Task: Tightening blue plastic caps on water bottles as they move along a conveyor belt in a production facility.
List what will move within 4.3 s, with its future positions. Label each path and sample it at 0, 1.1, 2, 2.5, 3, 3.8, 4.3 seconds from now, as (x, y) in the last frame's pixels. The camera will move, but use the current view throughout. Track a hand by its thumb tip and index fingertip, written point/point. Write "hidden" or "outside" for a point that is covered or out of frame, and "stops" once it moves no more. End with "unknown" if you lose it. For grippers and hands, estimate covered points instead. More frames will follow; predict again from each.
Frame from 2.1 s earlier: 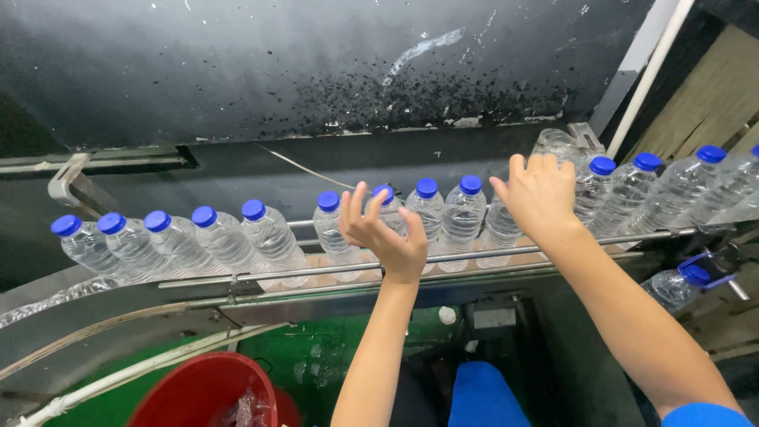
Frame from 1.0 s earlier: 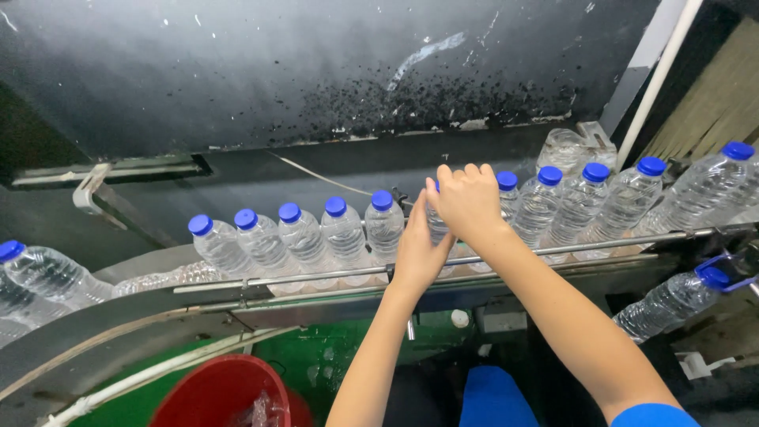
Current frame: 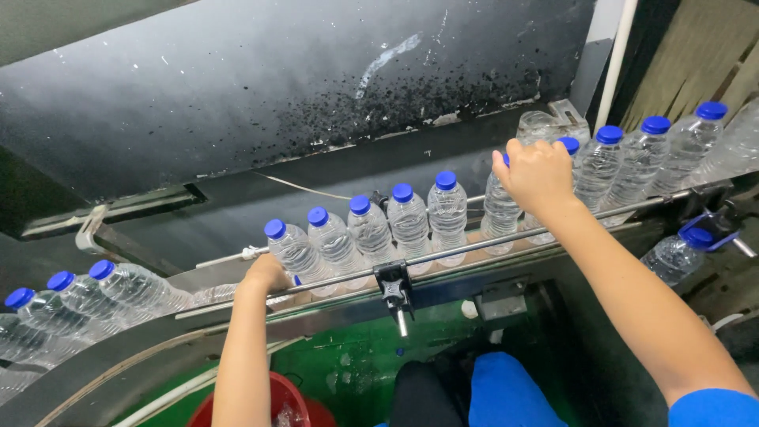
clear water bottle with blue cap: (235, 293) (332, 248) (422, 234) (573, 216) stops
clear water bottle with blue cap: hidden (184, 279) (184, 279) (318, 254) (358, 247) (430, 234) (463, 224)
left hand: (288, 289)/(287, 273) (385, 251)/(357, 211) (456, 229)/(422, 196) (320, 236)/(302, 216) (384, 240)/(309, 201) (448, 238)/(400, 197) (386, 225)/(364, 214)
right hand: (495, 154)/(518, 165) (496, 140)/(503, 145) (427, 178)/(452, 183) (405, 171)/(419, 165) (343, 219)/(344, 209) (422, 183)/(433, 184) (458, 163)/(469, 165)

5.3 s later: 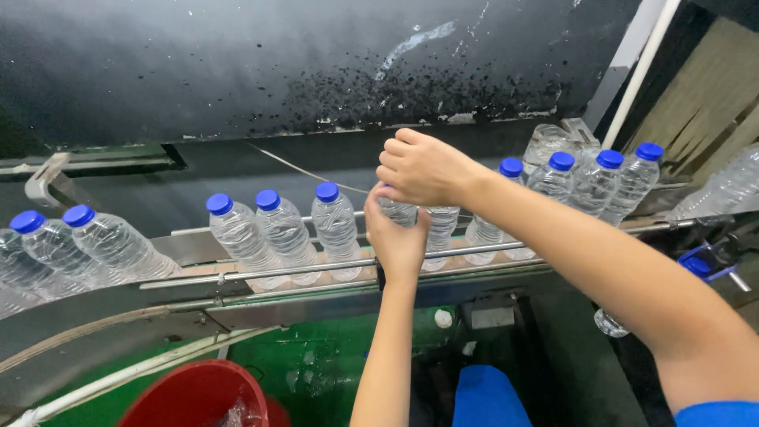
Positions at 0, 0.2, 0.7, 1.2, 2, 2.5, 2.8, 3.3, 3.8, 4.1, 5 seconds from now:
clear water bottle with blue cap: (398, 213) (429, 209) (482, 204) (523, 212) (654, 191) (654, 191) hidden hidden hidden hidden hidden
clear water bottle with blue cap: (242, 237) (242, 237) (242, 237) (242, 237) (460, 223) (513, 223) hidden hidden hidden hidden hidden
clear water bottle with blue cap: hidden hidden hidden hidden hidden hidden hidden hidden (310, 230) (350, 230) (438, 215)
left hand: (421, 214)/(382, 183) (439, 228)/(411, 185) (480, 220)/(453, 183) (402, 198)/(362, 170) (480, 213)/(450, 168) (510, 209)/(478, 164) (492, 203)/(459, 160) (474, 223)/(485, 207) (314, 197)/(299, 180) (359, 205)/(334, 185) (466, 210)/(427, 173)
right hand: (376, 190)/(393, 175) (402, 187)/(422, 172) (466, 173)/(481, 184) (496, 157)/(520, 159) (424, 167)/(434, 168) (475, 163)/(485, 175) (457, 161)/(466, 174) (495, 154)/(505, 167) (528, 152)/(550, 152) (394, 170)/(409, 161) (425, 177)/(445, 184)

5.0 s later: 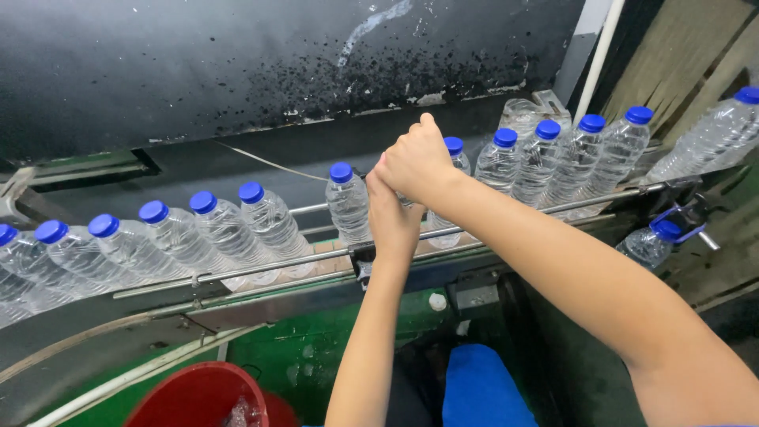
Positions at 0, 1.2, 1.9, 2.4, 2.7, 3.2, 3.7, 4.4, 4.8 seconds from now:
left hand: (429, 195)/(387, 161) (576, 189)/(535, 142) (461, 184)/(399, 154) (496, 188)/(428, 135) (513, 196)/(486, 146) (483, 199)/(436, 152) (530, 184)/(503, 155) (380, 176)/(380, 156) (361, 184)/(359, 169)
right hand: (388, 164)/(409, 170) (566, 136)/(577, 148) (411, 148)/(412, 130) (458, 151)/(466, 141) (489, 133)/(505, 127) (446, 154)/(437, 135) (508, 139)/(518, 138) (545, 112)/(551, 107) (382, 179)/(385, 150)

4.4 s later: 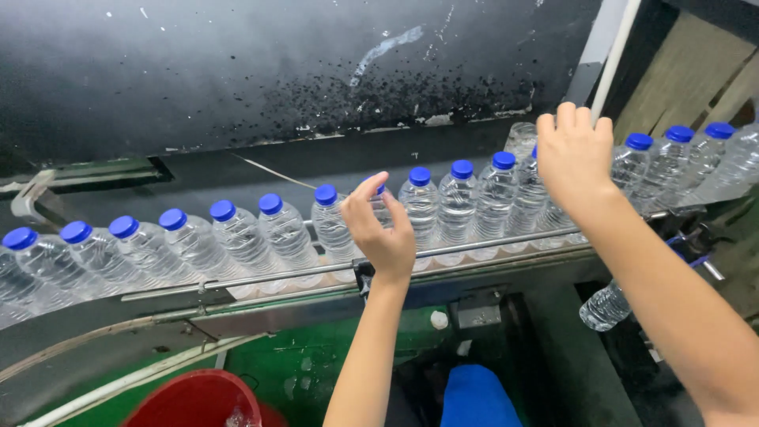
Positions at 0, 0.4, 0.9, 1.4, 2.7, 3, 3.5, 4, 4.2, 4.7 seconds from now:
clear water bottle with blue cap: hidden hidden hidden hidden (339, 228) (363, 224) (405, 216) (445, 225) (463, 223) hidden
clear water bottle with blue cap: hidden hidden hidden hidden hidden hidden hidden (259, 246) (259, 246) (319, 231)
left hand: (384, 194)/(385, 175) (366, 201)/(365, 187) (281, 202)/(241, 182) (348, 230)/(314, 178) (362, 225)/(339, 193) (396, 242)/(372, 189) (437, 209)/(402, 173) (383, 230)/(392, 216) (284, 211)/(248, 189) (345, 205)/(320, 185)
right hand: (549, 137)/(554, 132) (387, 197)/(391, 168) (432, 191)/(446, 175) (440, 155)/(460, 155) (330, 195)/(344, 181) (341, 216)/(352, 195) (404, 179)/(423, 190) (428, 172)/(440, 174) (456, 171)/(452, 171) (499, 149)/(500, 131)

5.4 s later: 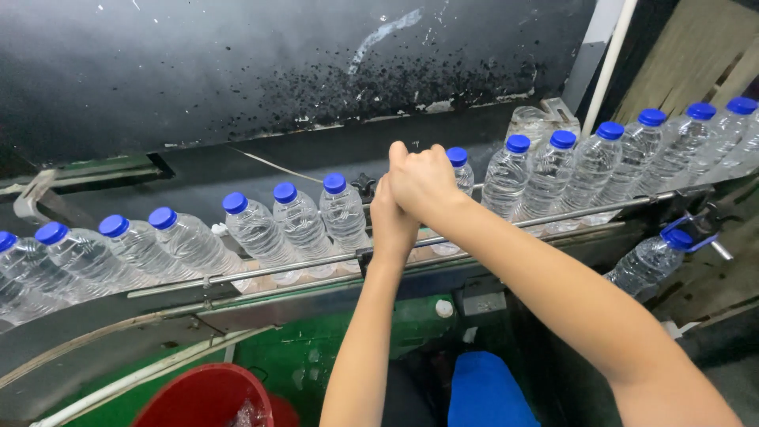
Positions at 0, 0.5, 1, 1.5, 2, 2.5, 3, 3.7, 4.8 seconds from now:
clear water bottle with blue cap: (403, 206) (439, 204) (471, 203) (522, 188) hidden hidden hidden hidden hidden
left hand: (427, 194)/(405, 169) (457, 229)/(434, 191) (238, 201)/(214, 193) (239, 204)/(198, 210) (263, 206)/(234, 200) (299, 195)/(279, 197) (361, 191)/(332, 173) (310, 195)/(257, 183) (441, 205)/(388, 154)
right hand: (398, 166)/(402, 168) (437, 141)/(445, 146) (477, 135)/(484, 132) (525, 130)/(524, 131) (487, 232)/(485, 224) (484, 226)/(481, 224) (481, 227)/(480, 228) (482, 227)/(477, 226) (502, 168)/(515, 139)

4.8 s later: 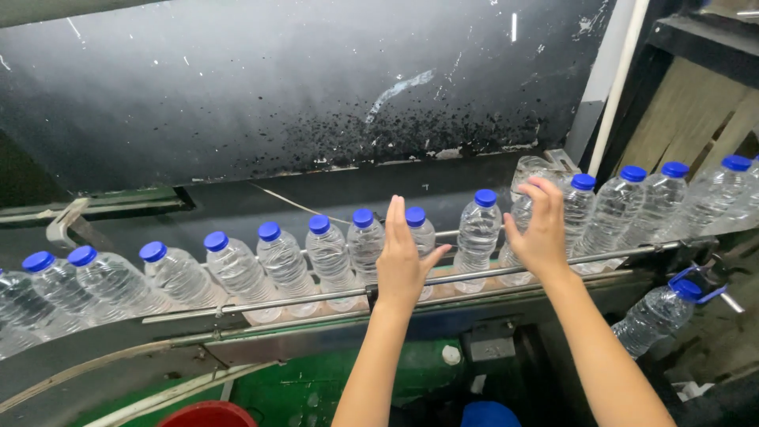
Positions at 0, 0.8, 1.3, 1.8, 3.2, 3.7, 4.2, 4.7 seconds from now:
left hand: (449, 247)/(400, 197) (392, 237)/(388, 219) (378, 238)/(353, 215) (382, 239)/(371, 217) (387, 237)/(345, 214) (440, 245)/(393, 205) (448, 257)/(439, 229) (384, 227)/(346, 204)
right hand: (507, 214)/(520, 187) (507, 256)/(507, 250) (510, 257)/(507, 259) (509, 259)/(507, 262) (417, 224)/(416, 221) (409, 212)/(418, 207) (457, 194)/(467, 199) (502, 185)/(511, 191)

